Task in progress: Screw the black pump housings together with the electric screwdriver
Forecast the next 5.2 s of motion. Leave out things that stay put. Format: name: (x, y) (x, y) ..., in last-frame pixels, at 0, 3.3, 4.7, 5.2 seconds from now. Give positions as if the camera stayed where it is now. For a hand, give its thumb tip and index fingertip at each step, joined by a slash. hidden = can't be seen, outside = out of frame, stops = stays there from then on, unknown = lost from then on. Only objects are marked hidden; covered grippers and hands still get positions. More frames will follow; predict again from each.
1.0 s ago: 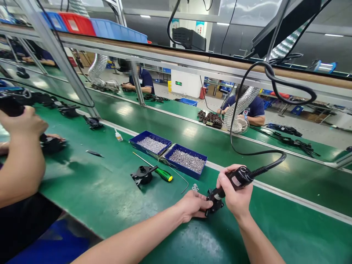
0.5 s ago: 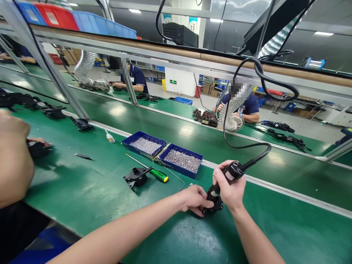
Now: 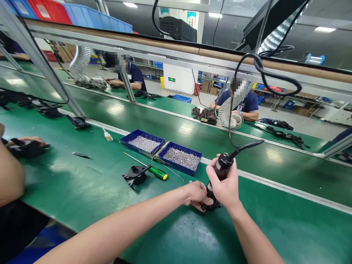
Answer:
black electric screwdriver: (220, 172) (230, 171) (230, 181) (230, 183)
left hand: (215, 206)/(209, 197) (210, 184)/(208, 179) (225, 204)/(222, 197) (224, 203)/(222, 197)
right hand: (210, 168)/(217, 160) (218, 165)/(226, 159) (221, 170)/(227, 169) (219, 176)/(224, 172)

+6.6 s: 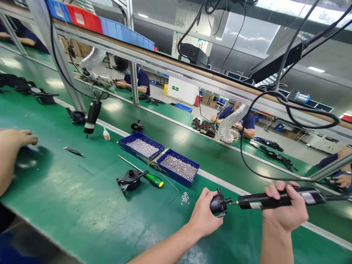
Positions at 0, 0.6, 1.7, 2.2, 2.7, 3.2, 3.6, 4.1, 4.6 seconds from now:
black electric screwdriver: (278, 199) (274, 197) (270, 199) (247, 193) (244, 195) (241, 194) (243, 194) (236, 189) (240, 192)
black pump housing: (219, 205) (218, 205) (214, 216) (215, 216) (218, 218) (221, 218) (221, 214) (222, 216) (222, 217)
left hand: (220, 217)/(220, 200) (215, 214)/(217, 196) (186, 202)/(186, 207) (206, 215)/(204, 215) (211, 216)/(208, 217) (221, 218)/(214, 220) (216, 213)/(211, 208) (220, 215)/(210, 206) (218, 213)/(210, 206)
right hand: (285, 187)/(290, 187) (282, 188)/(288, 186) (265, 188)/(271, 186) (238, 183)/(242, 181) (234, 185)/(236, 184) (232, 183)/(234, 181) (236, 184)/(238, 183) (233, 183)/(232, 175) (241, 185)/(235, 177)

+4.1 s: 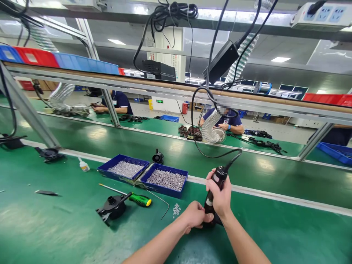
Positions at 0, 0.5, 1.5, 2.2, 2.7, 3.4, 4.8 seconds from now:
black electric screwdriver: (216, 186) (218, 188) (216, 187) (216, 188) (216, 185) (212, 196) (212, 197)
black pump housing: (213, 218) (212, 218) (211, 219) (214, 217) (212, 218) (204, 228) (204, 228)
left hand: (214, 217)/(203, 211) (211, 215)/(203, 210) (214, 217)/(203, 211) (215, 216)/(202, 209) (214, 215)/(206, 209) (179, 206)/(179, 216) (193, 229)/(193, 226)
right hand: (211, 181)/(211, 173) (217, 181)/(213, 175) (206, 178)/(209, 177) (219, 183)/(209, 174) (207, 177)/(211, 175) (202, 190)/(207, 186) (201, 190)/(205, 187)

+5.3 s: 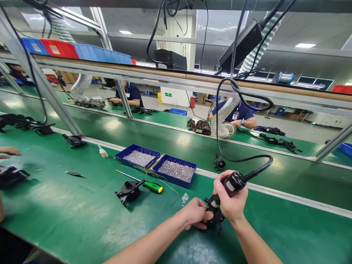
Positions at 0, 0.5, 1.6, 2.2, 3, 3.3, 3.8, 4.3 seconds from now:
black electric screwdriver: (227, 190) (218, 186) (216, 187) (217, 186) (240, 191) (223, 188) (219, 192) (241, 181)
black pump housing: (215, 216) (215, 217) (215, 220) (217, 218) (216, 211) (213, 210) (208, 209) (210, 205)
left hand: (212, 216)/(205, 209) (215, 217)/(210, 214) (218, 217)/(210, 214) (214, 219)/(213, 214) (218, 220)/(211, 192) (219, 216)/(218, 196) (220, 214)/(218, 196) (215, 214)/(210, 187)
right hand: (216, 181)/(220, 179) (204, 186)/(207, 180) (205, 182)/(208, 175) (205, 183)/(208, 176) (226, 183)/(230, 180) (212, 184)/(215, 182) (209, 188)/(213, 187) (229, 174)/(235, 172)

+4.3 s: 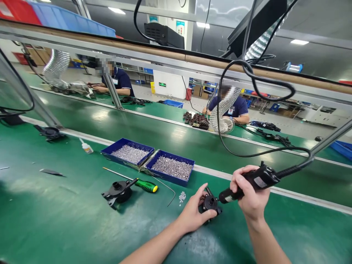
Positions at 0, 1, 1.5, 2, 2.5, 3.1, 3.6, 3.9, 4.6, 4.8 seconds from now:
black electric screwdriver: (249, 185) (232, 181) (240, 191) (233, 191) (236, 191) (223, 180) (219, 176) (223, 177) stops
black pump housing: (210, 206) (209, 206) (209, 204) (208, 205) (210, 209) (211, 211) (210, 211) (210, 211) (210, 212) (210, 214)
left hand: (214, 215)/(209, 186) (215, 213)/(209, 188) (212, 208)/(207, 183) (213, 207)/(208, 185) (216, 216)/(209, 189) (218, 219)/(211, 196) (218, 221)/(211, 198) (218, 222)/(211, 198) stops
right hand: (234, 176)/(240, 174) (222, 175)/(225, 176) (227, 185)/(231, 183) (219, 189)/(223, 188) (225, 181)/(229, 180) (209, 174)/(215, 174) (208, 172)/(213, 172) (211, 172)/(218, 173) stops

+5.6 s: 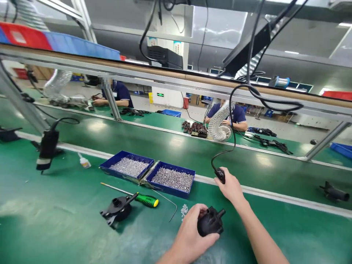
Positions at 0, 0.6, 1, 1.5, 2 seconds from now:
black electric screwdriver: (222, 177) (217, 183) (213, 181) stops
black pump housing: (210, 222) (204, 212) (196, 202) (196, 202) (190, 192)
left hand: (215, 237)/(208, 212) (199, 216)/(203, 209) (194, 203)/(196, 197) (199, 211)/(194, 196) (191, 195)/(180, 186)
right hand: (217, 178)/(219, 171) (212, 179)/(213, 181) (205, 195)/(205, 195) (206, 193)/(208, 197) (203, 189)/(203, 196)

